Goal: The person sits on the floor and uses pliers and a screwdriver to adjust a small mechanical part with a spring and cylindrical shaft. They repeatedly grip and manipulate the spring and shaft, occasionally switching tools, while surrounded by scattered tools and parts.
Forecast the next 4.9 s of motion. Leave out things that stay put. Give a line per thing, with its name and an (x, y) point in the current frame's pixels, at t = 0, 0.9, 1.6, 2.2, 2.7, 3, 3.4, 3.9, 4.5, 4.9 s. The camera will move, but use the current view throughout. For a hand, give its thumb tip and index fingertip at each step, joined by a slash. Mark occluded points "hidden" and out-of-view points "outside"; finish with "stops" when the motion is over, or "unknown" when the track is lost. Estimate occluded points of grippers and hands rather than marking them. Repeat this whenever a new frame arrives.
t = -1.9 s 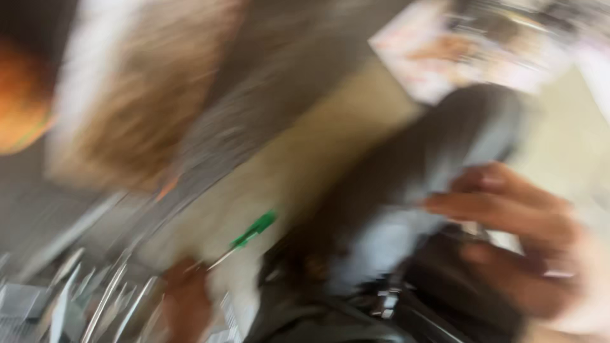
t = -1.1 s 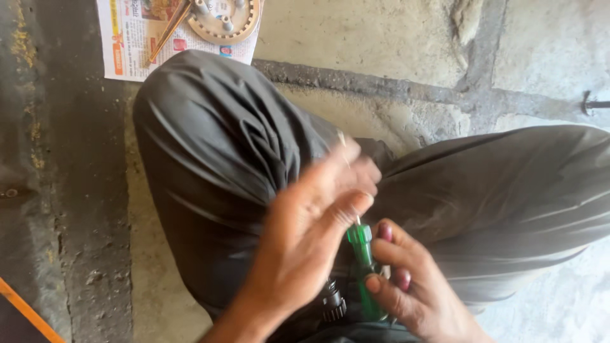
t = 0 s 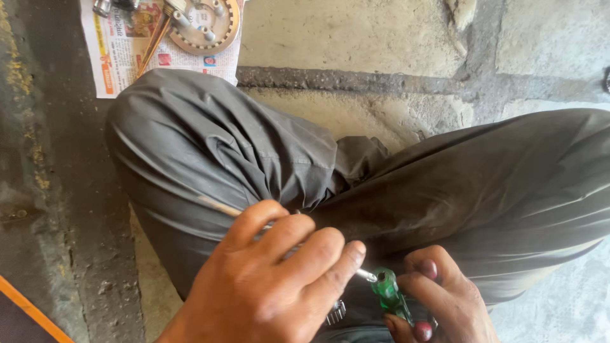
green-handled screwdriver: (367, 276) (383, 301) (343, 260) (346, 268) (326, 288) (335, 318) (284, 267) (308, 245) (317, 249) (347, 239)
red-handled pliers: (426, 300) (404, 291) (408, 300) (388, 304) (451, 289) (347, 256) (358, 278) (464, 252) (423, 253) (408, 250)
metal shaft with gear: (335, 310) (335, 310) (335, 310) (335, 310) (335, 310) (335, 310) (308, 264) (308, 252) (325, 240) (331, 244)
left hand: (345, 276)/(349, 248) (364, 304)/(363, 277) (363, 274)/(352, 259) (363, 283)/(356, 275) (342, 311)/(343, 301) outside/(352, 338) (329, 276)/(310, 234) (345, 254)/(350, 235) (357, 264)/(357, 250) (375, 260)/(369, 242)
right hand: (388, 316)/(400, 288) (394, 316)/(389, 287) (371, 311)/(387, 288) (364, 306)/(371, 292) (416, 288)/(417, 243) (341, 265)/(349, 248) (341, 288)/(347, 274) (545, 226)/(523, 197) (472, 222)/(466, 213) (456, 243)/(443, 220)

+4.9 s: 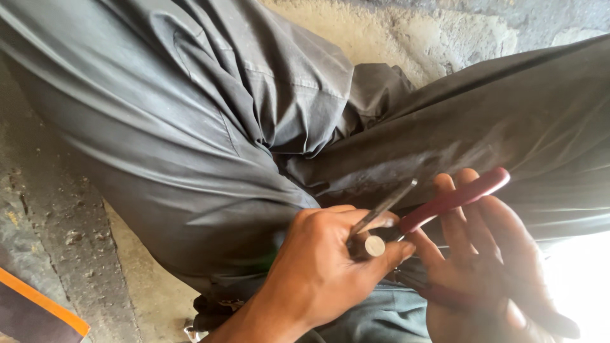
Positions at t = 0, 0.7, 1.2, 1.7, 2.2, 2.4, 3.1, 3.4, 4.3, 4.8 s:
green-handled screwdriver: (367, 221) (392, 230) (400, 234) (407, 231) (410, 231) (409, 234) (415, 236) (414, 230) (301, 269) (279, 301)
red-handled pliers: (438, 233) (445, 243) (439, 235) (441, 232) (445, 231) (445, 232) (441, 221) (442, 227) (385, 215) (376, 207)
metal shaft with gear: (367, 247) (368, 251) (374, 255) (382, 255) (387, 255) (387, 258) (398, 263) (394, 261) (317, 245) (298, 246)
left hand: (408, 253)/(398, 227) (413, 238)/(403, 221) (406, 245)/(401, 222) (403, 242)/(400, 217) (406, 245)/(400, 216) (406, 245)/(398, 216) (407, 253)/(415, 237) (408, 243)/(399, 217) (321, 303)/(301, 239) (252, 327)/(263, 298)
right hand: (508, 229)/(490, 197) (499, 259)/(494, 223) (503, 217)/(486, 185) (487, 228)/(494, 192) (492, 269)/(493, 196) (499, 291)/(486, 202) (494, 232)/(497, 186) (489, 281)/(507, 209) (397, 227)/(418, 170) (393, 221)/(412, 173)

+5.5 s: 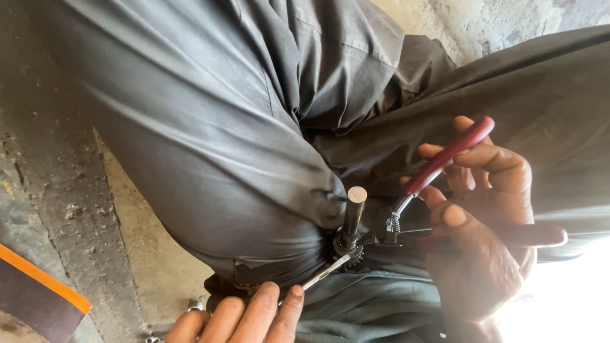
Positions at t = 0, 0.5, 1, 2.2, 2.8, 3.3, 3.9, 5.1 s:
green-handled screwdriver: (310, 283) (303, 275) (296, 285) (321, 268) (331, 258) (331, 250) (335, 247) (332, 255)
red-handled pliers: (434, 195) (420, 195) (408, 187) (430, 186) (439, 185) (456, 188) (488, 189) (409, 164)
metal shaft with gear: (351, 227) (343, 228) (355, 225) (375, 197) (382, 191) (380, 183) (381, 182) (378, 189)
left hand: (281, 306)/(287, 293) (271, 297)/(277, 284) (276, 303)/(281, 287) (294, 309)/(306, 273) (307, 294)/(317, 262) (303, 284)/(319, 255) (309, 289)/(321, 253) (296, 300)/(311, 263)
right hand: (453, 208)/(472, 161) (423, 210)/(451, 158) (414, 205)/(438, 159) (447, 198)/(467, 166) (445, 204)/(472, 171) (468, 222)/(500, 180) (525, 233)/(547, 153) (389, 169)/(391, 127)

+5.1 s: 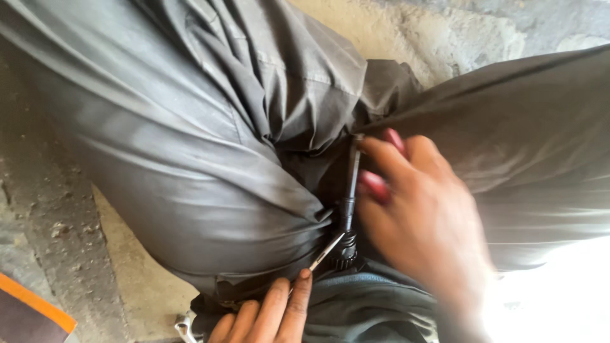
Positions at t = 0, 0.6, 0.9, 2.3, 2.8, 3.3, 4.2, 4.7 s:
green-handled screwdriver: (315, 264) hidden hidden (296, 266) (329, 234) (333, 222) (335, 221) (339, 223)
red-handled pliers: (379, 176) (381, 154) (356, 175) (370, 180) (399, 202) (429, 207) (419, 202) (415, 186)
metal shaft with gear: (350, 200) (344, 226) (309, 245) (320, 246) (350, 233) (355, 238) (357, 239) (363, 242)
left hand: (282, 309)/(296, 273) (290, 318)/(297, 272) (271, 341)/(286, 274) (264, 308)/(275, 262) (353, 257)/(351, 210) (366, 261)/(347, 245) (372, 263)/(352, 246) (371, 267)/(350, 249)
right hand: (362, 182)/(362, 143) (353, 141)/(379, 93) (316, 172)/(328, 119) (324, 184)/(311, 155) (371, 213)/(366, 149) (474, 228)/(487, 138) (429, 210)/(446, 132) (414, 182)/(431, 122)

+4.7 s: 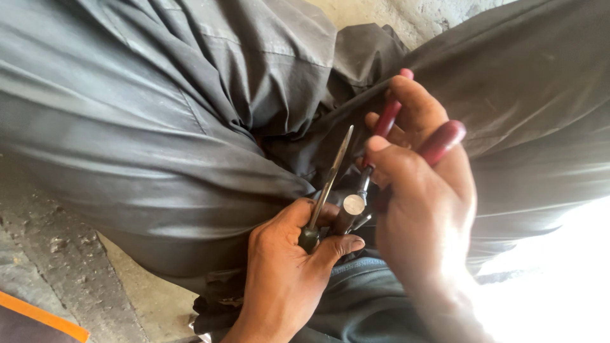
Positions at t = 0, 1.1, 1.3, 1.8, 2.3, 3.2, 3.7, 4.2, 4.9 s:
green-handled screwdriver: (322, 200) (322, 209) (326, 206) (327, 211) stops
red-handled pliers: (391, 148) (381, 157) (384, 160) (383, 160) (395, 170) (370, 178) (371, 177) (370, 167) (383, 160)
metal shaft with gear: (348, 215) (353, 223) (353, 227) (355, 236) (351, 239) (360, 241) (360, 242) (352, 230) (356, 229)
left hand: (360, 240)/(338, 225) (355, 242)/(339, 227) (359, 243)/(342, 229) (355, 250)/(343, 233) (357, 249)/(341, 232) (355, 252)/(342, 237) (357, 250)/(342, 232) (354, 246)/(342, 230) (352, 243)/(343, 230)
right hand: (386, 143)/(401, 76) (395, 164)/(404, 84) (404, 163)/(407, 86) (402, 167)/(393, 101) (427, 169)/(441, 127) (398, 217)/(403, 168) (395, 211)/(403, 105) (389, 158)/(379, 72) (421, 148)/(414, 127)

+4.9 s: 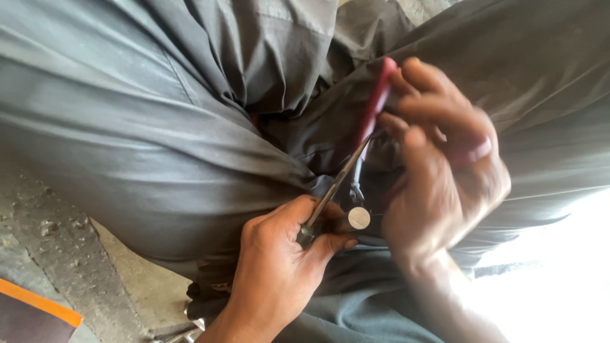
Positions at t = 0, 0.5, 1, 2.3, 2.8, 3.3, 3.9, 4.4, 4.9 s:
green-handled screwdriver: (326, 200) (330, 204) (329, 205) (323, 196) (324, 201) (299, 197) (299, 281) (290, 267) (296, 257)
red-handled pliers: (381, 145) (375, 163) (371, 165) (365, 160) (353, 160) (347, 157) (347, 155) (351, 152) (356, 154)
metal shaft with gear: (353, 220) (357, 232) (360, 238) (349, 214) (354, 224) (327, 202) (312, 213) (314, 210) (318, 211)
left hand: (348, 235)/(339, 221) (347, 241)/(339, 222) (353, 245)/(340, 225) (347, 236)/(333, 215) (350, 239)/(333, 217) (307, 245)/(288, 202) (273, 318)/(278, 291) (250, 306)/(269, 270) (250, 320)/(267, 261)
right hand: (423, 131)/(416, 109) (404, 170)/(415, 152) (418, 217)/(413, 209) (422, 166)/(397, 199) (405, 200)/(379, 163) (361, 196)/(359, 132) (355, 187)/(363, 121) (357, 186)/(366, 120) (364, 184)/(370, 122)

